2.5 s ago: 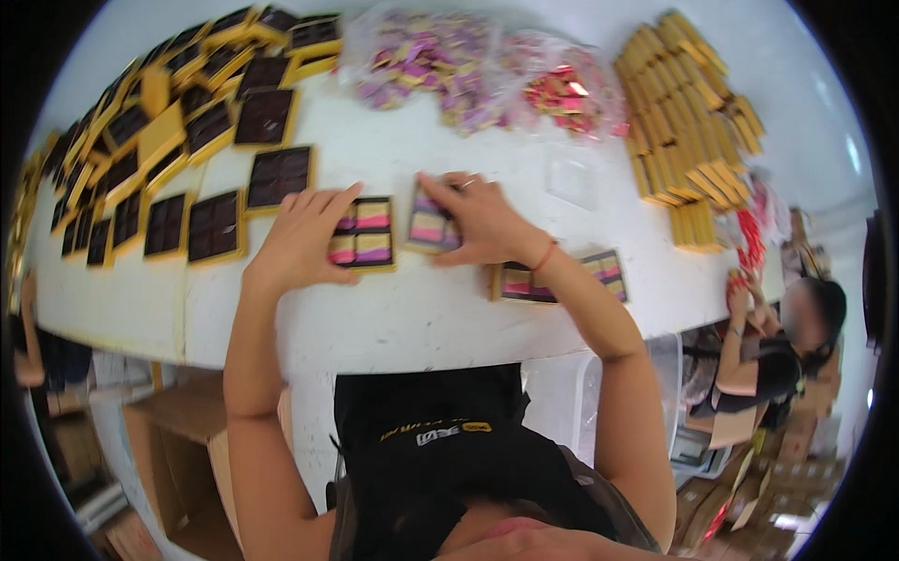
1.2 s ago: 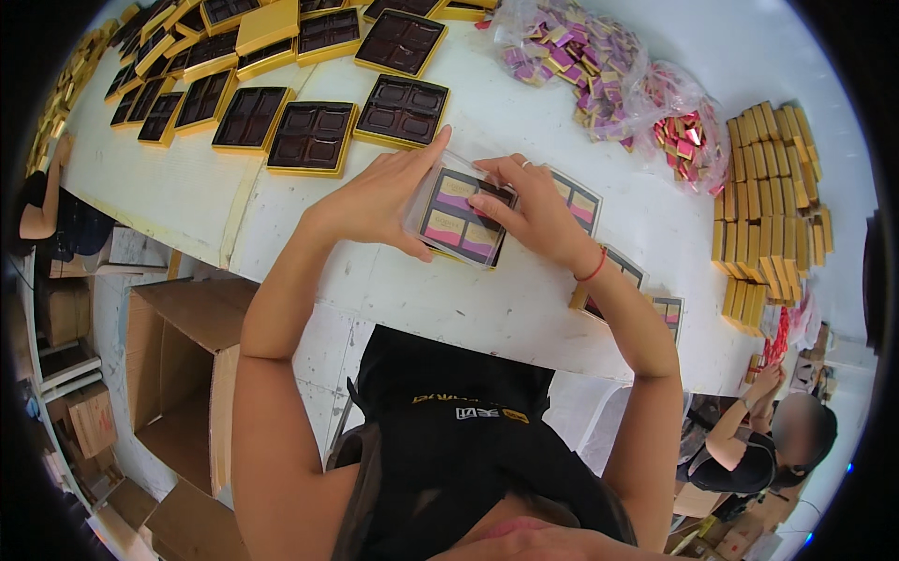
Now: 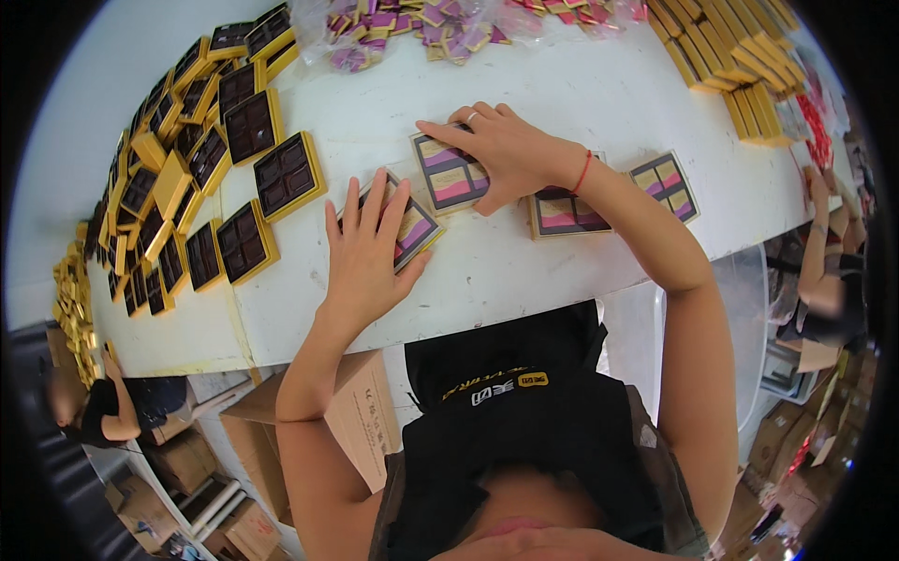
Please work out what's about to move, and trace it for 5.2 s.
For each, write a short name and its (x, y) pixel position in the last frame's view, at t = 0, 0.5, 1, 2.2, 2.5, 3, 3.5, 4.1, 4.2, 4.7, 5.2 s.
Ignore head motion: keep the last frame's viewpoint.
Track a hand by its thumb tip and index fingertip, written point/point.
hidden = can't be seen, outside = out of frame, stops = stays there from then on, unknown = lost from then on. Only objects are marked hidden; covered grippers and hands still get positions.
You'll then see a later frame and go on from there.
filled gold chocolate box: (393, 227) (391, 229) (386, 232) (432, 230) (454, 218) (524, 183) (707, 164) (764, 124) (768, 127) hidden hidden
filled gold chocolate box: (454, 167) (449, 165) (375, 238) hidden hidden hidden hidden hidden hidden hidden hidden
filled gold chocolate box: (567, 205) (567, 205) (567, 205) (428, 227) (439, 223) hidden hidden hidden hidden hidden hidden
filled gold chocolate box: (660, 191) (660, 191) (660, 191) (660, 191) (662, 194) (566, 168) (739, 151) (781, 116) (785, 118) stops
gold box with brown tray: (288, 175) (288, 175) (288, 175) (288, 175) (288, 175) (288, 175) (288, 175) (288, 175) (288, 175) (288, 175) (420, 143)
gold box with brown tray: (246, 241) (246, 241) (246, 241) (246, 241) (246, 241) (246, 241) (246, 241) (246, 241) (246, 241) (262, 238) (318, 225)
left hand: (417, 255)/(403, 184) (417, 268)/(382, 194) (358, 253)/(310, 212) (365, 231)/(404, 194) (363, 219)/(407, 192) (455, 162)/(496, 145) (707, 132)/(695, 128) (757, 100)/(724, 91) (766, 133)/(732, 106) (277, 252)/(238, 238) (331, 266)/(326, 247)
right hand: (484, 200)/(424, 126) (467, 197)/(423, 116) (487, 272)/(430, 160) (474, 292)/(476, 155) (633, 231)/(664, 175) (520, 254)/(571, 151) (738, 175)/(757, 174) (770, 152)/(760, 131) (775, 152)/(759, 133) (571, 124)/(569, 80) (472, 172)/(445, 161)

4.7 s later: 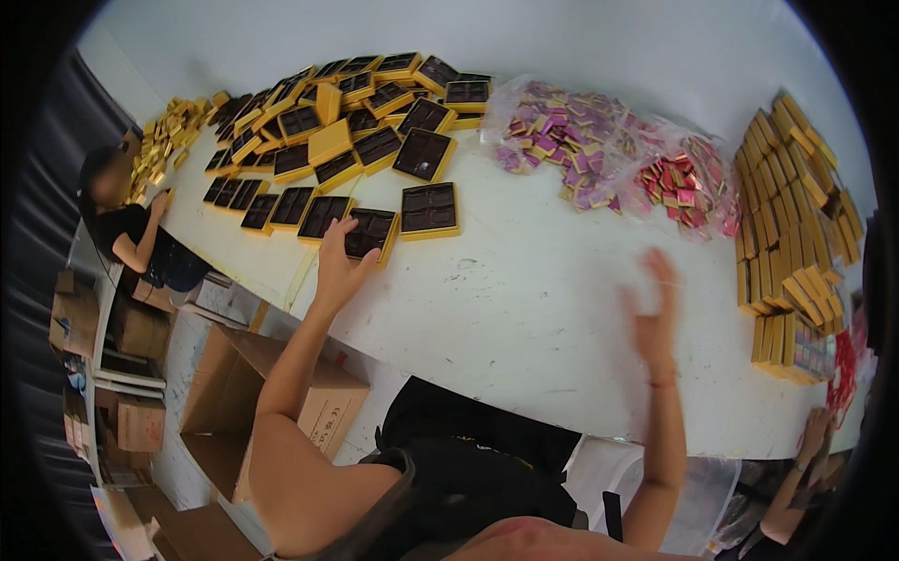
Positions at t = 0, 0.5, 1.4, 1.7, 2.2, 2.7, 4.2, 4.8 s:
gold box with brown tray: (428, 210) (517, 250) (614, 316) (615, 316) (619, 321) (618, 321) (646, 329) (646, 329)
gold box with brown tray: (368, 234) (411, 256) (590, 315) stops
gold box with brown tray: (324, 219) (324, 219) (416, 236) (464, 249) (534, 284) stops
gold box with brown tray: (291, 208) (291, 208) (291, 208) (291, 208) (297, 206) (432, 239) (472, 263) (472, 263)
left hand: (372, 252)/(354, 220) (405, 290)/(413, 275) (424, 276)/(423, 255) (450, 280)/(461, 266) (317, 218)/(294, 197) (425, 277)/(429, 259) (547, 146)/(541, 127) (544, 112)/(533, 113)
right hand: (630, 296)/(645, 262) (543, 293)/(530, 274) (601, 366)/(620, 331) (595, 365)/(619, 332) (600, 368)/(625, 334) (604, 365)/(629, 333) (533, 176)/(532, 164) (582, 123)/(599, 128)

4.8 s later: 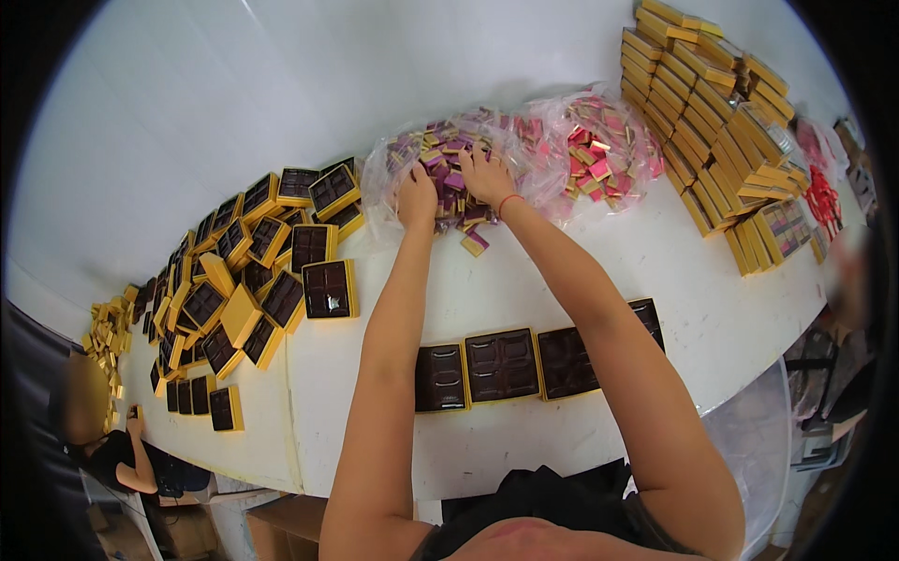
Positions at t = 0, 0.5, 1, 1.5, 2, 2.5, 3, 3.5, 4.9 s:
purple and gold chocolate: hidden hidden (404, 334) (414, 364) stops
purple and gold chocolate: hidden hidden (464, 327) (454, 379) (447, 388) (442, 381) (443, 392) stops
purple and gold chocolate: hidden hidden (440, 267) (440, 267) (440, 267) (440, 267) (440, 267) (440, 264) (490, 355)
purple and gold chocolate: hidden hidden hidden (468, 267) (468, 267) (468, 267) (468, 267) (466, 250) (517, 379)
left hand: (417, 167)/(408, 171) (421, 209)/(417, 185) (398, 317)/(390, 291) (411, 346)/(416, 323) (437, 408)/(424, 353) (432, 408)/(419, 351) (431, 409)/(419, 356) (448, 275)/(436, 255) (477, 373)/(489, 344)
right hand: (460, 157)/(478, 148) (479, 198)/(472, 193) (473, 323)/(460, 301) (470, 371)/(459, 362) (469, 379)/(456, 368) (455, 369)/(453, 355) (460, 387)/(448, 376) (472, 269)/(478, 259) (513, 407)/(512, 378)

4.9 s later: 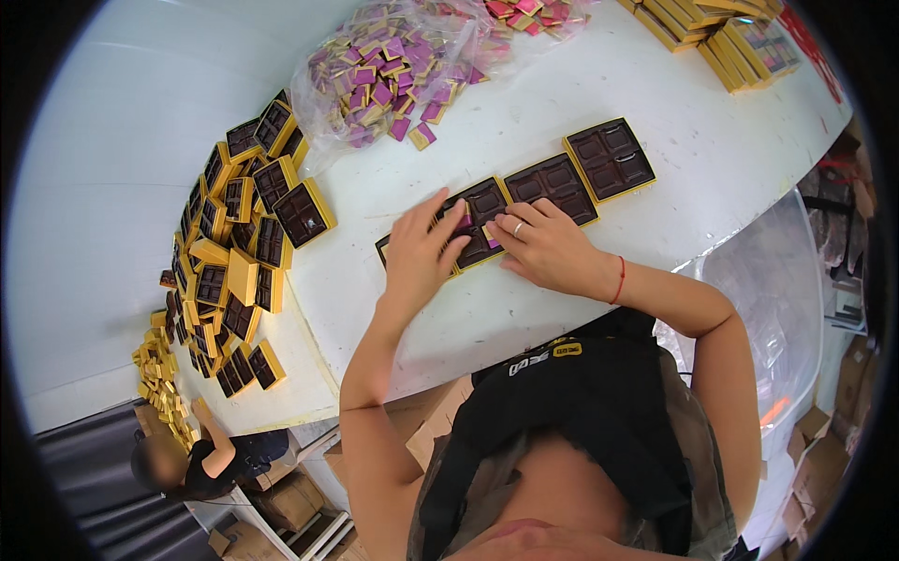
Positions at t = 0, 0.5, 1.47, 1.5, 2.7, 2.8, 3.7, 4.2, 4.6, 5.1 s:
purple and gold chocolate: (421, 136) (417, 134) (526, 190) (525, 189) (528, 198) stops
purple and gold chocolate: hidden hidden hidden hidden (456, 178) (474, 185) (578, 213) stops
purple and gold chocolate: hidden hidden hidden hidden hidden hidden (585, 120) (634, 145) (638, 162) (633, 172)
purple and gold chocolate: hidden hidden hidden hidden hidden hidden hidden hidden (430, 101) (420, 121)
left hand: (460, 238)/(460, 205) (491, 263)/(471, 204) (484, 260)/(459, 210) (484, 259)/(458, 209) (449, 178)/(451, 152) (472, 184)/(468, 165) (587, 229)/(587, 219) (564, 232)/(558, 198) (445, 109)/(427, 97) (431, 124)/(411, 116)
right hand: (506, 263)/(493, 233) (422, 144)/(421, 132) (530, 190)/(523, 181) (529, 191)/(522, 182) (430, 126)/(434, 125) (435, 131)/(438, 131) (588, 112)/(565, 105) (640, 141)/(624, 129) (642, 166)/(629, 151) (635, 169)/(625, 162)

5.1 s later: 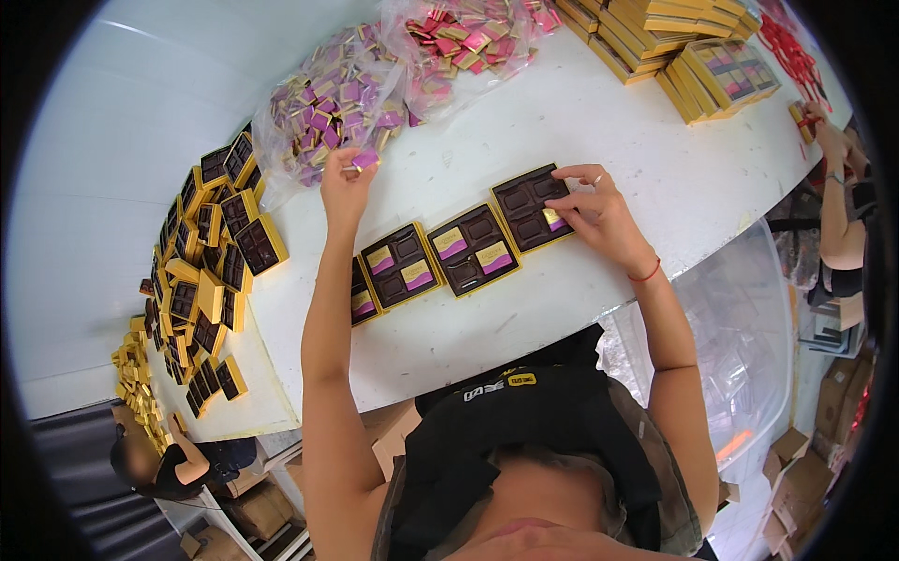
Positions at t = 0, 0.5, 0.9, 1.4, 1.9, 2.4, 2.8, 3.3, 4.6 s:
purple and gold chocolate: (364, 163) (491, 200) (520, 202) stops
pink and gold chocolate: hidden hidden hidden hidden hidden (374, 178) (312, 289) (320, 298) (357, 307)
pink and gold chocolate: hidden hidden hidden hidden (481, 45) (448, 86) (354, 224) (354, 261) (357, 276)
left hand: (375, 164)/(358, 156) (475, 211)/(481, 204) (495, 216)/(517, 197) (476, 116)/(485, 100) (472, 58)/(463, 41) (356, 176)/(367, 163) (298, 293)/(305, 297) (312, 305)/(311, 301) (371, 324)/(351, 300)
right hand: (565, 211)/(554, 206) (562, 247)/(558, 214) (560, 248)/(556, 219) (525, 141)/(511, 125) (496, 48)/(494, 44) (453, 75)/(442, 76) (363, 223)/(353, 221) (364, 251)/(344, 249) (368, 272)/(352, 270)

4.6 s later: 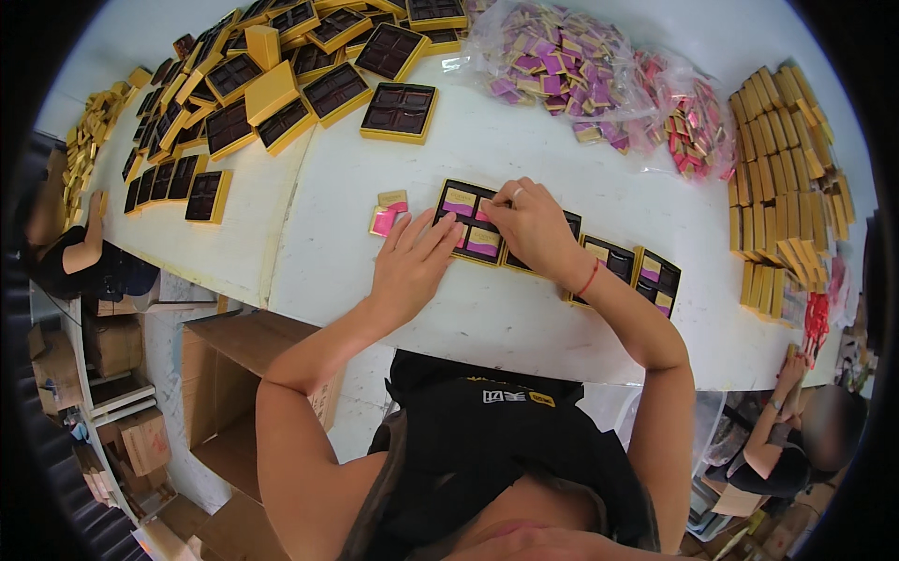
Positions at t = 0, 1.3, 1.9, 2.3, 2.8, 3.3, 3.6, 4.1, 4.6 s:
pink and gold chocolate: (384, 222) (522, 243) (531, 249) (532, 252) (531, 259) (537, 260) stops
pink and gold chocolate: (393, 202) (581, 220) (577, 225) (566, 227) (567, 239) stops
pink and gold chocolate: hidden hidden hidden hidden hidden (676, 156) (673, 199) (610, 240) (595, 255)
pink and gold chocolate: hidden hidden hidden hidden hidden hidden (657, 133) (556, 262) (561, 280)
left hand: (448, 259)/(460, 226) (512, 240)/(516, 227) (517, 290)/(536, 264) (512, 279)/(535, 257) (522, 284)/(537, 258) (670, 151)/(671, 148) (669, 151)/(689, 125) (593, 278)/(590, 263) (583, 300)/(598, 280)
right hand: (498, 215)/(485, 200) (583, 220)/(573, 205) (571, 244)/(568, 230) (564, 235)/(563, 220) (584, 238)/(581, 223) (687, 162)/(688, 156) (704, 216)/(686, 199) (642, 254)/(640, 237) (627, 266)/(627, 259)

